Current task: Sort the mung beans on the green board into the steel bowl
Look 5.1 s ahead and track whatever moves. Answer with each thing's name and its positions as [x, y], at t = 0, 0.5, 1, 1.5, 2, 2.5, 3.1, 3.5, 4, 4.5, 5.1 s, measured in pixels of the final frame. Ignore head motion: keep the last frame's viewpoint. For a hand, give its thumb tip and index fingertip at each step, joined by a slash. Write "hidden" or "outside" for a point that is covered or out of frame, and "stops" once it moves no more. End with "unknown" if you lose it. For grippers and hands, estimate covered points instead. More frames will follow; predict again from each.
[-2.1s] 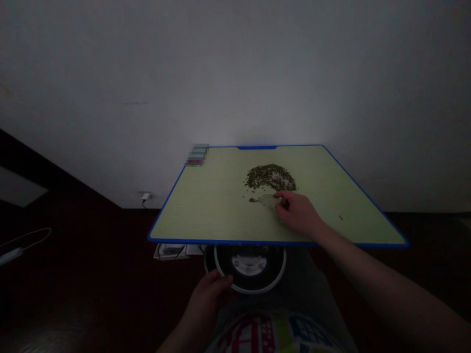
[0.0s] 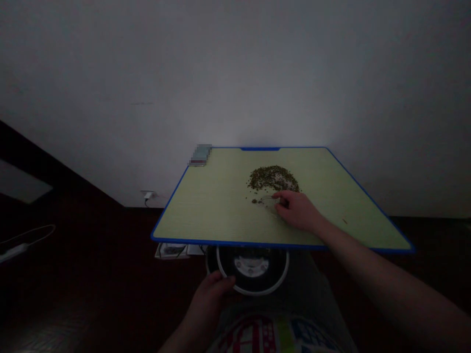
clear plastic protractor: [271, 203] [268, 201] [261, 197] [250, 209] [251, 230] [270, 240] [288, 206] [276, 203] [275, 201] [273, 200] [271, 203]
steel bowl with white grains: [253, 266] [253, 266] [252, 265] [247, 263] [247, 260] [263, 264] [308, 271] [300, 259] stops
steel bowl with mung beans: [211, 263] [211, 263] [211, 263] [211, 263] [211, 263] [211, 263] [211, 263] [211, 263] [211, 263] [211, 263] [233, 265]
left hand: [235, 277]/[239, 271] [235, 277]/[239, 269] [235, 276]/[239, 271] [232, 275]/[235, 270] [232, 273]/[237, 270] [246, 274]/[250, 270] [291, 280]/[290, 276] [286, 265]/[284, 262] [285, 266]/[286, 263] [223, 286]/[217, 303] [220, 272]/[222, 271]
right hand: [278, 204]/[272, 199] [275, 203]/[269, 197] [269, 199]/[264, 193] [259, 207]/[249, 202] [261, 228]/[250, 222] [283, 239]/[271, 233] [299, 209]/[293, 202] [286, 204]/[280, 196] [285, 203]/[279, 196] [282, 201]/[277, 195] [278, 201]/[272, 194]

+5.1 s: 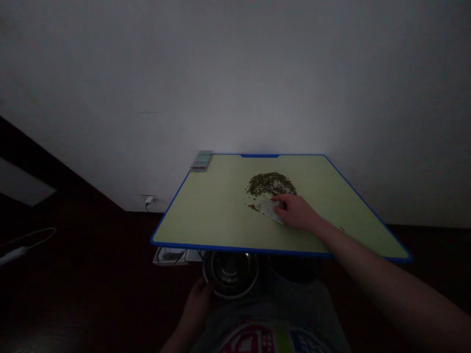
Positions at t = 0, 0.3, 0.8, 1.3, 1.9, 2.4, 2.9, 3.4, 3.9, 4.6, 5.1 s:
clear plastic protractor: [269, 209] [269, 209] [267, 206] [266, 207] [262, 207] [250, 221] [245, 239] [247, 236] [260, 211] [265, 208] [267, 205]
steel bowl with mung beans: [230, 270] [229, 268] [233, 267] [236, 267] stops
small cluster of mung beans: [253, 207] [253, 207] [255, 210] [255, 211] [257, 213] [247, 229] [240, 270] [239, 269] hidden hidden hidden
left hand: [218, 278]/[220, 277] [214, 277]/[215, 272] [216, 271]/[218, 266] [218, 270]/[219, 266] [219, 269]/[221, 266] [219, 271]/[222, 265] [222, 272]/[225, 269] [222, 271]/[224, 268] stops
right hand: [276, 207]/[271, 200] [276, 208]/[270, 201] [275, 207]/[270, 200] [274, 206]/[269, 199] [271, 207]/[265, 200] [258, 218]/[251, 212] [254, 236]/[242, 230] [260, 234]/[248, 227] [270, 213]/[264, 207] [274, 211]/[269, 204] [274, 206]/[270, 200]

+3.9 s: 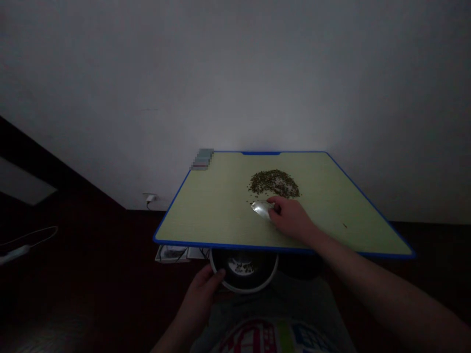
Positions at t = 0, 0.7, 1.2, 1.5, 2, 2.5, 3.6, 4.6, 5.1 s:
clear plastic protractor: [263, 209] [267, 206] [269, 203] [271, 205] [270, 203] [267, 199] [265, 199] [264, 203] [254, 203]
right hand: [272, 210]/[267, 204] [276, 208]/[271, 202] [277, 203]/[272, 197] [279, 205]/[274, 200] [277, 205]/[272, 199] [274, 200]/[270, 194] [274, 199]/[269, 193] [270, 200]/[265, 194] [262, 201]/[256, 195]

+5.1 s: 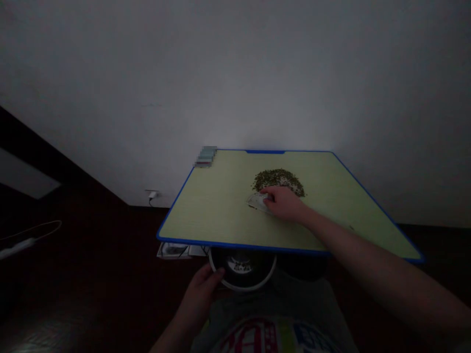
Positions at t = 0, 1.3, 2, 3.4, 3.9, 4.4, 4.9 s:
clear plastic protractor: [258, 202] [254, 238] [281, 197] [281, 201] [286, 191] [281, 186] [280, 185]
right hand: [266, 200]/[260, 194] [269, 236]/[256, 229] [291, 200]/[284, 193] [291, 203]/[285, 195] [293, 194]/[289, 187] [285, 187]/[279, 180] [282, 187]/[275, 182]

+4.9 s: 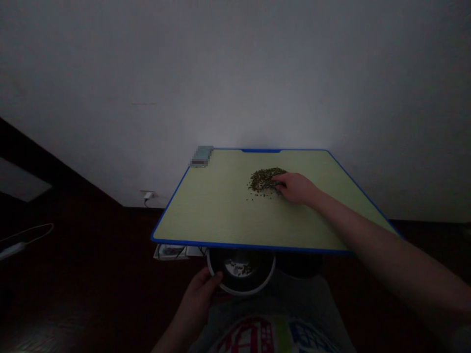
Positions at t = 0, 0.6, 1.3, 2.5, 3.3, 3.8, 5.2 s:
clear plastic protractor: [276, 184] [275, 194] [273, 211] [284, 217] [310, 198] [305, 198] [273, 217]
steel bowl with mung beans: [241, 267] [242, 267] [247, 268] [252, 267] stops
left hand: [224, 271]/[226, 265] [226, 270]/[228, 267] [230, 272]/[231, 267] [234, 270]/[237, 266] stops
right hand: [278, 186]/[271, 181] [281, 192]/[272, 186] [282, 209]/[272, 205] [297, 219]/[288, 212] [318, 200]/[313, 193] [313, 198]/[308, 192] [282, 215]/[275, 208]

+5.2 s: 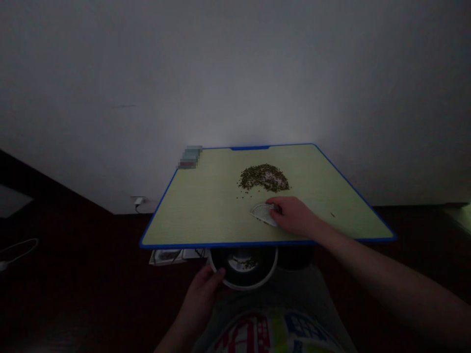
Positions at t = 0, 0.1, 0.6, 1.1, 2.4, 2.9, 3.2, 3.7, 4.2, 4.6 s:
clear plastic protractor: [263, 213] [259, 217] [243, 237] [278, 196] [262, 184] [258, 182] [254, 186] [261, 188] [261, 192] [264, 196]
right hand: [271, 210]/[265, 204] [268, 214]/[261, 208] [255, 234]/[244, 228] [286, 196]/[281, 191] [268, 185]/[263, 180] [264, 185]/[257, 180] [261, 183]/[252, 178] [264, 185]/[256, 181] [269, 189]/[260, 185] [272, 192]/[263, 187]

